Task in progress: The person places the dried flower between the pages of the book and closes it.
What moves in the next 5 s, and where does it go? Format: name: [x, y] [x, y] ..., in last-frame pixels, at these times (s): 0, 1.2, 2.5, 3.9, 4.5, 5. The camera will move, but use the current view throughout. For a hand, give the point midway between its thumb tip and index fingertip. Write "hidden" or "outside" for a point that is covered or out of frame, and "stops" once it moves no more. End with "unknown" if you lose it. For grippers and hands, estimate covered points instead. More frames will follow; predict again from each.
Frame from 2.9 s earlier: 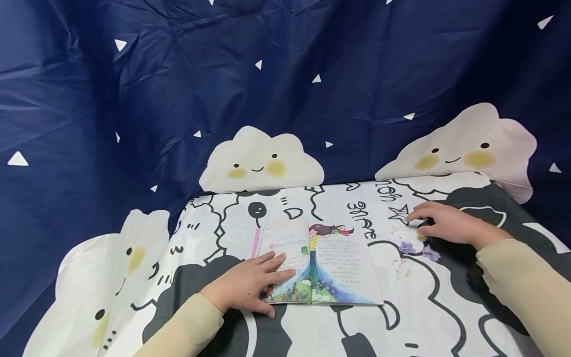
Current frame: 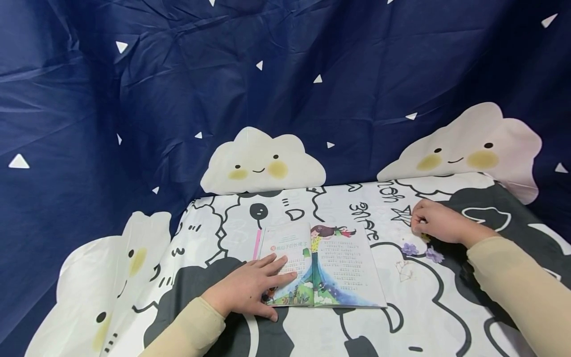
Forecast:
white dried flower: [406, 232] [378, 236] [338, 254] stops
right hand: [420, 229] [391, 229] [352, 250] [355, 243] [361, 237] [363, 232]

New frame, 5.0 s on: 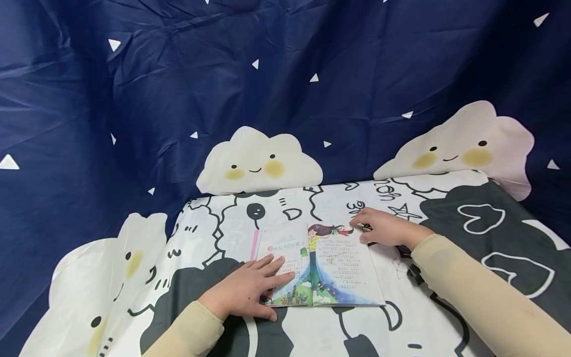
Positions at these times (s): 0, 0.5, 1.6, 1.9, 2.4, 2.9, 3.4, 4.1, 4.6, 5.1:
right hand: [361, 231] [360, 228] [360, 228] [360, 227] [364, 227] [369, 225] [358, 216] [358, 231] unknown

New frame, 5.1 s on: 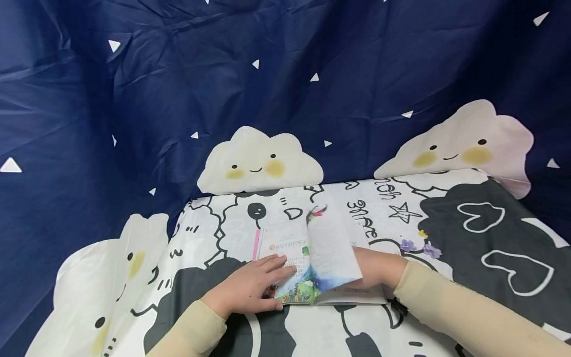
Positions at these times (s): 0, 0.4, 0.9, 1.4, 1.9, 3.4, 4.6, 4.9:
left hand: [295, 286] [288, 260] [275, 264] [282, 288] [302, 286] unknown
right hand: [326, 271] [323, 271] [323, 273] [321, 274] [323, 276] [384, 250] [413, 243] [417, 243]

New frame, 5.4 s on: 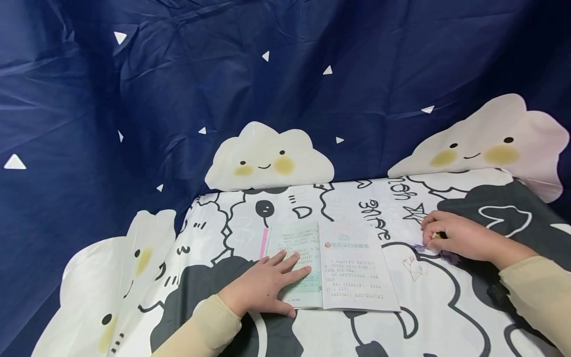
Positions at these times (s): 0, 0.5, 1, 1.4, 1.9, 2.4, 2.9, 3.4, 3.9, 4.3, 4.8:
purple dried flower: [418, 248] [407, 239] [375, 239] [360, 250] [354, 249] [349, 252] stops
right hand: [433, 245] [420, 236] [387, 237] [367, 243] [361, 240] [357, 243] [360, 244] [362, 240] [366, 235] [372, 229] [374, 227]

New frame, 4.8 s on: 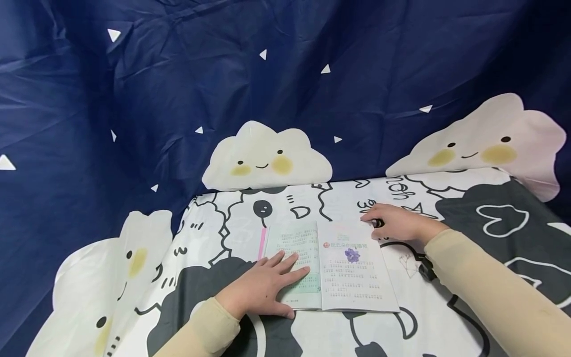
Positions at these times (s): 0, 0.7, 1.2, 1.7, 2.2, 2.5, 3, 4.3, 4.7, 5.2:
right hand: [372, 226] [379, 226] [371, 222] [364, 252] [359, 245] [359, 241] [351, 242] [363, 254] [368, 264] [368, 264]

